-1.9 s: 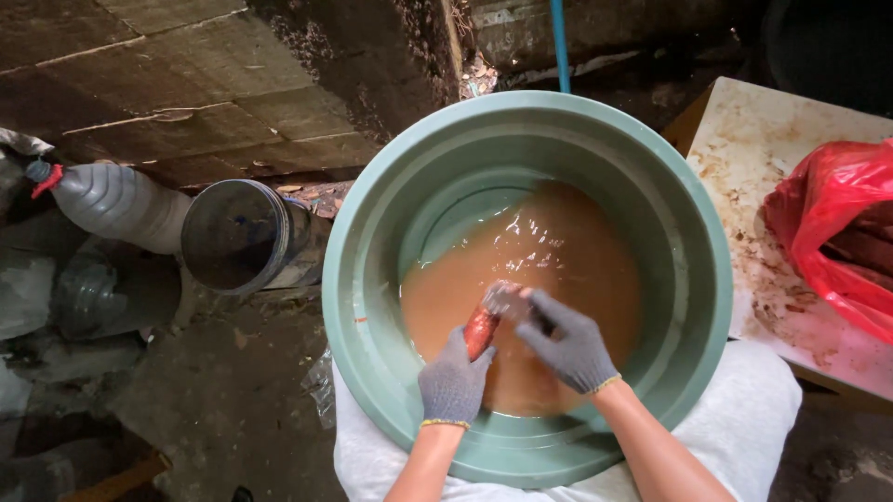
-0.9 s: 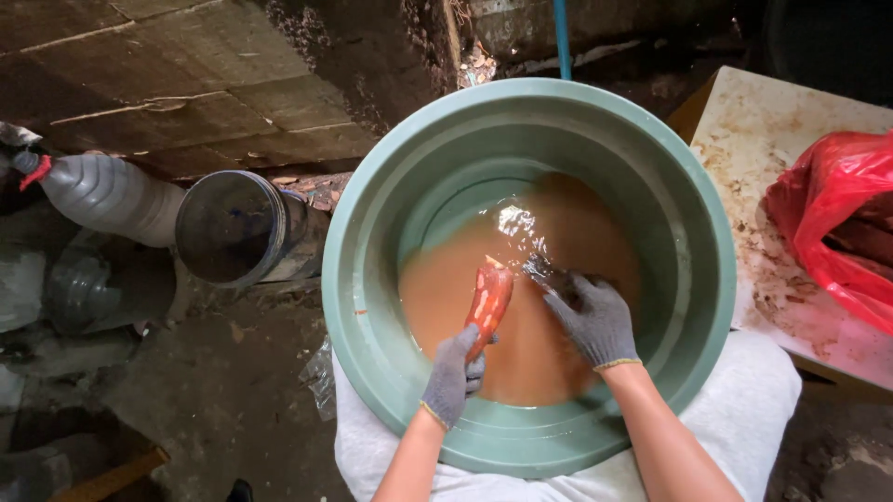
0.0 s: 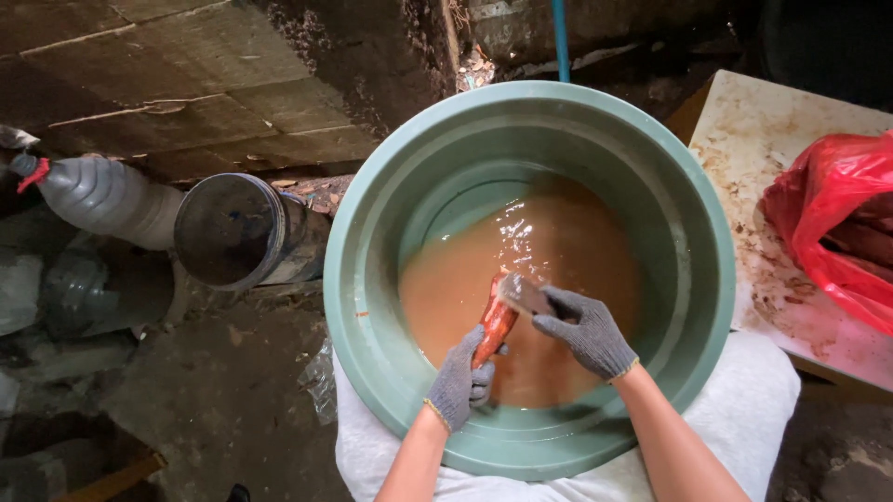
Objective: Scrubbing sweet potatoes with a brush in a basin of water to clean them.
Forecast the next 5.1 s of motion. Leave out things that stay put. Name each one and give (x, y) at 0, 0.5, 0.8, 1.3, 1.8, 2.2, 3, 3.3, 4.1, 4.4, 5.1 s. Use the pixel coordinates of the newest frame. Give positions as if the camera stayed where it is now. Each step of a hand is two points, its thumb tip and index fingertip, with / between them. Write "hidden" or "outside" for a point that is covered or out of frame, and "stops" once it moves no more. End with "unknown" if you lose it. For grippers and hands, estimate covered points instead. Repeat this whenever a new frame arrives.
reddish sweet potato: (495, 321) (496, 319) (497, 320) (493, 318) (490, 318) (490, 317) (473, 317) (477, 313) (506, 321) (510, 324) (512, 331)
wooden scrub brush: (527, 297) (535, 282) (537, 287) (533, 291) (538, 293) (541, 293) (540, 305) (542, 290) (519, 339) (558, 282) (537, 309)
left hand: (480, 326)/(503, 352) (473, 331)/(507, 357) (470, 332)/(508, 363) (472, 326)/(508, 360) (469, 326)/(504, 361) (468, 326)/(506, 361) (451, 332)/(489, 370) (458, 324)/(496, 353) (488, 325)/(509, 360) (487, 326)/(520, 357) (493, 328)/(522, 359)
right hand: (537, 315)/(539, 291) (543, 309)/(545, 293) (542, 318)/(539, 284) (540, 321)/(540, 289) (546, 318)/(551, 282) (546, 321)/(551, 290) (540, 317)/(565, 324) (543, 310)/(555, 307) (533, 347)/(529, 322) (566, 292)/(573, 286) (549, 323)/(551, 294)

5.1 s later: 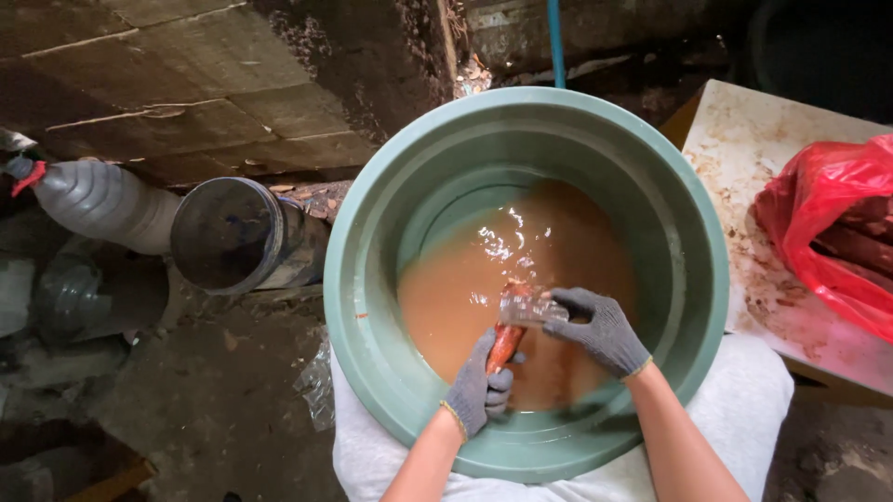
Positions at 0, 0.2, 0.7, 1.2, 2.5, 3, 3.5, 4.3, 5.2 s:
reddish sweet potato: (508, 332) (505, 332) (510, 324) (507, 319) (507, 324) (509, 318) (514, 323) (505, 310) (539, 328)
wooden scrub brush: (533, 310) (532, 316) (572, 278) (565, 267) (528, 311) (539, 287) (537, 299) (528, 319) (579, 262)
left hand: (490, 329)/(518, 359) (493, 330)/(518, 359) (498, 334)/(516, 357) (495, 332)/(515, 355) (512, 340)/(497, 365) (512, 341)/(498, 362) (514, 346)/(514, 351) (498, 336)/(509, 334) (536, 376)/(530, 344)
right hand: (545, 323)/(546, 295) (545, 322)/(544, 294) (567, 284)/(575, 278) (571, 289)/(580, 275) (541, 328)/(544, 298) (544, 316)/(553, 286) (542, 319)/(545, 296) (534, 339)/(535, 319) (569, 305)/(576, 304)

